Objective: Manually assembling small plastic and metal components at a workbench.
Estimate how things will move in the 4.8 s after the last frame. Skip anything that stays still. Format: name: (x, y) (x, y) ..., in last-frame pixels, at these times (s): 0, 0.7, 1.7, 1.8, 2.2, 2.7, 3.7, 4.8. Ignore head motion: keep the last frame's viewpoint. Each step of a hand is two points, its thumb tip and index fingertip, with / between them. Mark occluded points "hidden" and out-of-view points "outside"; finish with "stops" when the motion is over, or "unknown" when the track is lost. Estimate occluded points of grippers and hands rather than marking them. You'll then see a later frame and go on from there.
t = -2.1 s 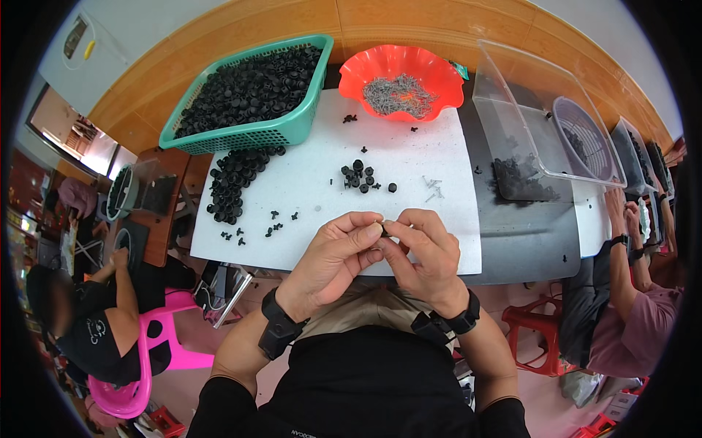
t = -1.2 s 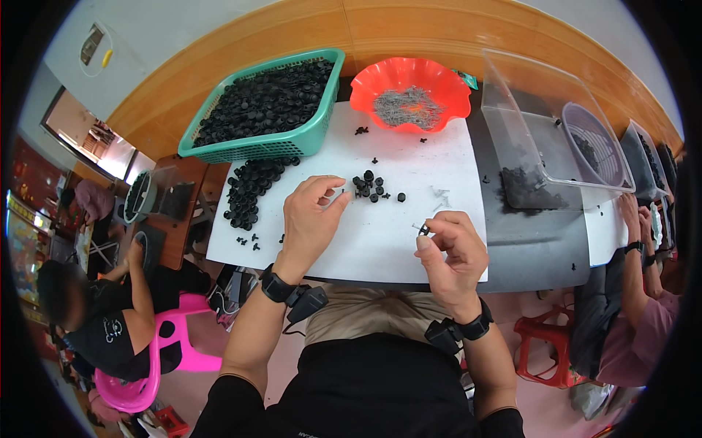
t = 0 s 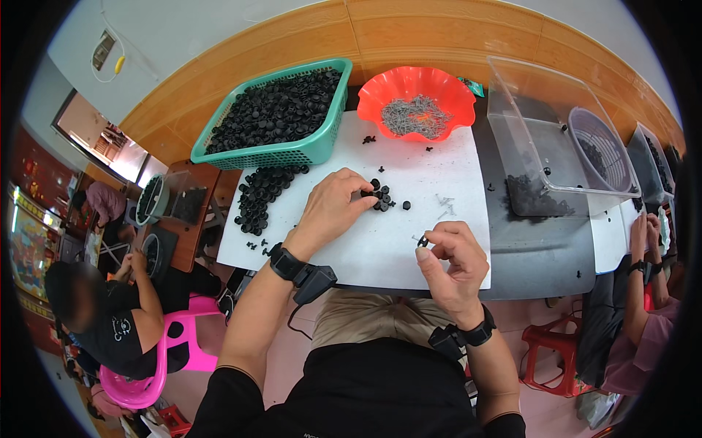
small black plastic insert with spring: (422, 241) (425, 240) (397, 235) (396, 235) (395, 238) (397, 240) (398, 242) (402, 247)
round black plastic cap: (365, 194) (361, 194) (385, 231) (386, 232) (388, 236) (392, 238) (395, 241) (401, 248)
left hand: (370, 200)/(368, 191) (359, 198)/(363, 191) (368, 230)/(383, 218) (370, 231)/(385, 219) (375, 236)/(389, 223) (378, 239)/(390, 225) (382, 241)/(392, 231) (390, 251)/(400, 240)
right hand: (418, 251)/(428, 236) (420, 250)/(428, 236) (397, 245)/(402, 228) (397, 245)/(401, 229) (395, 247)/(399, 231) (397, 250)/(400, 233) (402, 250)/(405, 238) (410, 254)/(411, 243)

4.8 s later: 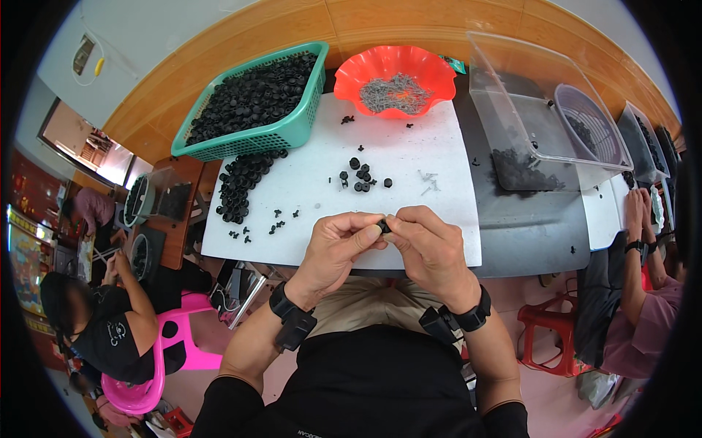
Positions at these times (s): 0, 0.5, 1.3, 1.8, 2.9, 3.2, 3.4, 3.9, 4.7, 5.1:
small black plastic insert with spring: (385, 226) (386, 229) (388, 236) (392, 242) hidden hidden hidden hidden hidden hidden
round black plastic cap: (383, 226) (384, 229) (385, 236) (391, 242) hidden hidden hidden hidden hidden hidden
left hand: (373, 230)/(383, 218) (375, 231)/(383, 223) (377, 235)/(377, 220) (383, 243)/(384, 227) (243, 108)/(239, 105) (224, 165)/(221, 160) (235, 204)/(231, 199) (256, 216)/(248, 205) (274, 216)/(271, 212) (324, 218)/(322, 212)
right hand: (394, 232)/(394, 221) (390, 235)/(395, 228) (382, 247)/(377, 223) (386, 249)/(383, 235) (389, 247)/(390, 231) (393, 238)/(394, 226) (395, 237)/(395, 229) (398, 236)/(400, 229) (394, 237)/(393, 229) (385, 217)/(383, 201)

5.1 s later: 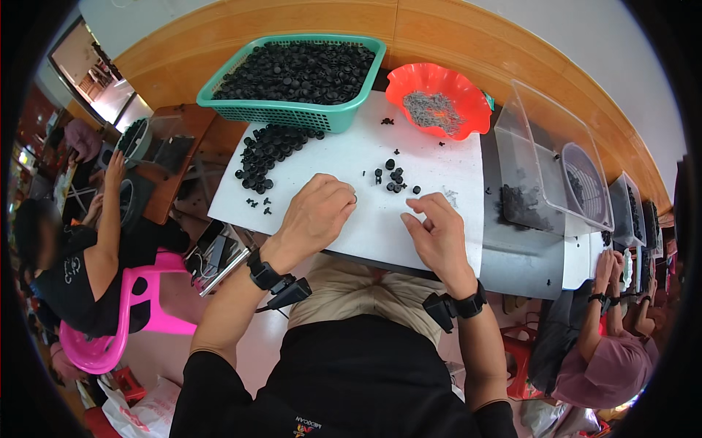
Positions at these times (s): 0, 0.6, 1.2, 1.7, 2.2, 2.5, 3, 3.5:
small black plastic insert: (397, 188) (402, 197) (382, 236) (387, 250) (396, 258) (401, 263) (409, 252) (411, 261)
left hand: (350, 207)/(350, 201) (363, 218)/(364, 212) (373, 238)/(381, 231) (380, 252)/(385, 246) (388, 266)/(391, 259) (394, 270)/(399, 261) (401, 251)/(411, 250) (405, 253)/(411, 256)
right hand: (408, 219)/(409, 205) (402, 202)/(406, 194) (382, 248)/(387, 237) (440, 227)/(437, 214) (454, 209)/(449, 204) (452, 207)/(449, 199) (418, 253)/(424, 244) (420, 264)/(424, 255)

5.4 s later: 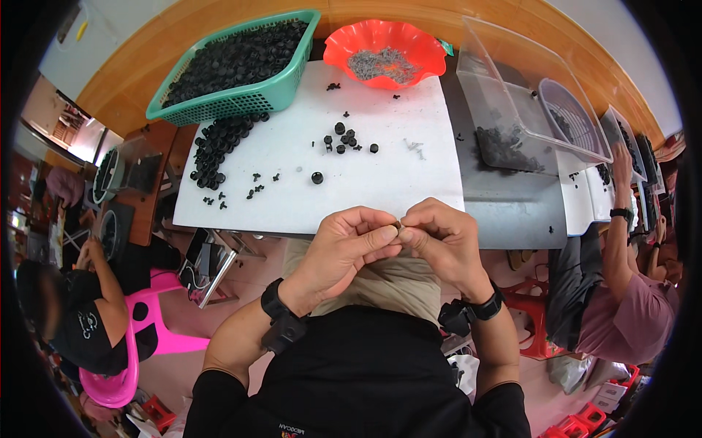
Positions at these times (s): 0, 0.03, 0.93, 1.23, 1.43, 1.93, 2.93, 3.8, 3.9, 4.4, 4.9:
small black plastic insert: (398, 227) (398, 226) (405, 219) (405, 217) (406, 216) (404, 214) (418, 205) (389, 186) (390, 186) (391, 187) (387, 199)
round black plastic cap: (317, 177) (317, 177) (317, 177) (317, 177) (317, 177) (317, 177) (319, 176) (376, 202) (377, 200) (377, 196) (370, 195)
small metal spring: (400, 223) (401, 223) (404, 212) (405, 212) (406, 210) (402, 207) (412, 201) (383, 186) (384, 186) (385, 186) (382, 200)
left hand: (386, 228)/(394, 221) (386, 228)/(395, 221) (393, 217)/(400, 207) (390, 215)/(400, 204) (390, 213)/(400, 203) (389, 213)/(396, 203) (320, 185)/(311, 174) (373, 211)/(375, 191) (371, 208)/(374, 187) (365, 206)/(371, 188) (356, 204)/(360, 186)
right hand: (402, 235)/(401, 229) (403, 235)/(403, 229) (403, 231)/(405, 204) (402, 228)/(407, 204) (404, 226)/(411, 211) (402, 224)/(409, 209) (412, 213)/(418, 197) (383, 197)/(387, 181) (384, 197)/(389, 180) (385, 198)/(390, 181) (383, 210)/(389, 189)

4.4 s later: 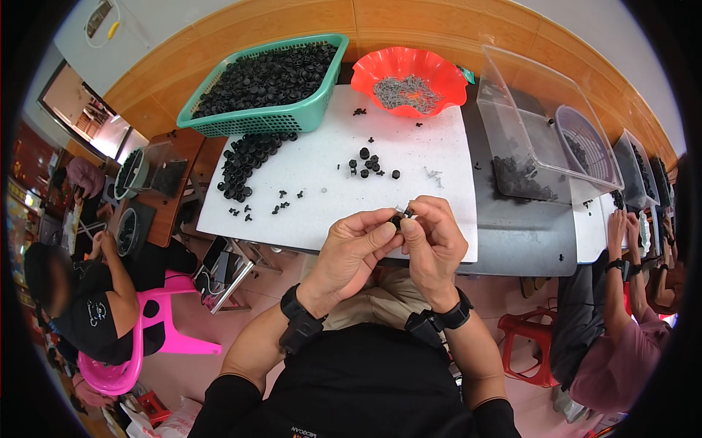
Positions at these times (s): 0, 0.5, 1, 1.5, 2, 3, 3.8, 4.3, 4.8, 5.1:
small black plastic insert: (409, 212) (405, 224) (399, 227) (401, 229) (405, 231) (410, 237) (420, 244) (420, 246) (417, 252) (414, 259)
round black plastic cap: (396, 220) (389, 219) (392, 223) (398, 227) (403, 230) (411, 236) (423, 244) (423, 246) (417, 252) (413, 260)
left hand: (384, 229)/(390, 212) (376, 227)/(380, 210) (377, 229)/(384, 212) (382, 232)/(387, 217) (388, 237)/(391, 223) (396, 242)/(402, 227) (406, 249)/(412, 238) (407, 249)/(415, 240) (404, 251)/(405, 242) (402, 258)/(401, 247)
right hand: (403, 222)/(409, 206) (400, 233)/(407, 214) (398, 236)/(403, 218) (402, 238)/(404, 219) (406, 240)/(408, 220) (412, 242)/(412, 231) (416, 253)/(423, 245) (415, 253)/(425, 246) (409, 261)/(413, 238) (406, 265)/(405, 249)

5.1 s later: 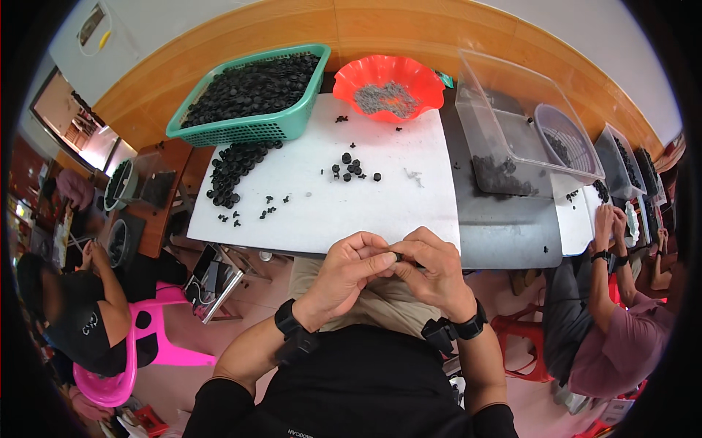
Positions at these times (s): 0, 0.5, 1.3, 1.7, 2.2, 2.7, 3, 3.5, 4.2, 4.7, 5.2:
small black plastic insert: (398, 257) (389, 261) (370, 241) hidden hidden hidden hidden hidden hidden hidden hidden
round black plastic cap: (397, 257) (388, 261) (370, 241) hidden hidden hidden hidden hidden hidden hidden hidden
small black plastic insert: (377, 176) (377, 176) (377, 176) (377, 176) (377, 176) (377, 176) (377, 176) (362, 216) (372, 230) (366, 222) (363, 209)
left hand: (386, 256)/(385, 246) (378, 258)/(378, 247) (353, 255)/(359, 250) (337, 264)/(342, 259) (326, 266)/(332, 262) (330, 240)/(330, 233) (333, 228)/(333, 222) (350, 220)/(354, 213) (366, 232)/(370, 225) (362, 230)/(366, 219) (355, 214)/(361, 208)
right hand: (391, 264)/(389, 248) (381, 267)/(383, 253) (365, 254)/(364, 232) (295, 114)/(298, 98) (352, 126)/(356, 119) (405, 181)/(408, 170) (390, 182)/(389, 168) (369, 221)/(365, 209) (413, 173)/(411, 162) (414, 166)/(407, 160) (399, 194)/(395, 186)

